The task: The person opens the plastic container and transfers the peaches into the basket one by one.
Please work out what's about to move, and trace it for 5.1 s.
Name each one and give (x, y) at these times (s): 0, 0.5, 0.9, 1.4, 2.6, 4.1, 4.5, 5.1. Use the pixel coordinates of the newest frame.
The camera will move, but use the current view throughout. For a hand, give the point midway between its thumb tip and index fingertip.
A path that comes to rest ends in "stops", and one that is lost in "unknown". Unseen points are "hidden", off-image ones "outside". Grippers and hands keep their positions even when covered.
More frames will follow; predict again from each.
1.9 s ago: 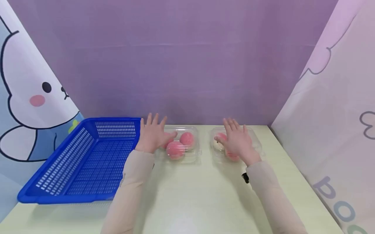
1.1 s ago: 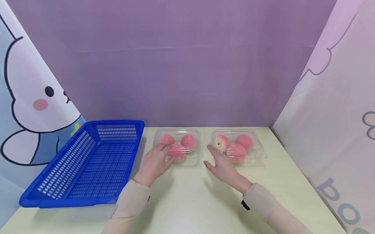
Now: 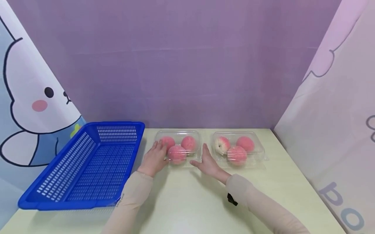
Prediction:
left hand: (167, 152) (166, 152) (165, 150) (166, 151) (169, 151) (191, 151) stops

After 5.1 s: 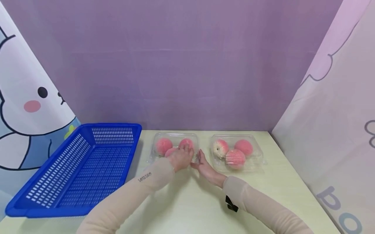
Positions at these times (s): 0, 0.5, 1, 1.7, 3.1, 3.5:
left hand: (189, 154) (189, 154) (189, 154) (190, 153) (186, 143) (166, 134)

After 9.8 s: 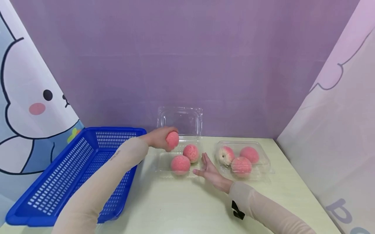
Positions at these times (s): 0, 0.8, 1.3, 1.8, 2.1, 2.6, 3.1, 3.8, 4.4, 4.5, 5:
pink peach: (171, 140) (154, 138) (135, 133) (115, 135) (109, 140) (107, 148) (105, 153) stops
left hand: (173, 143) (157, 139) (137, 133) (119, 134) (112, 139) (111, 147) (108, 152) (106, 155) (106, 153) stops

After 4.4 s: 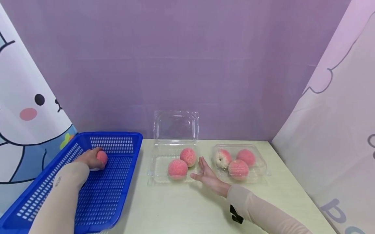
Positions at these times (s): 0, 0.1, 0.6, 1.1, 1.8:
left hand: (100, 158) (100, 159) (101, 156) (102, 148) (132, 137)

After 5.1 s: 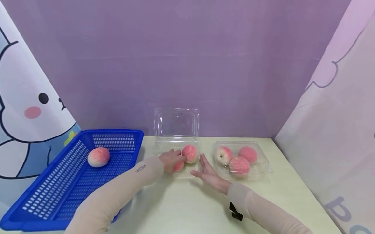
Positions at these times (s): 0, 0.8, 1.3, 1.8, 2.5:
pink peach: (176, 164) (178, 158) (179, 157) (178, 159) (163, 150)
left hand: (180, 165) (180, 160) (181, 159) (179, 162) (167, 152)

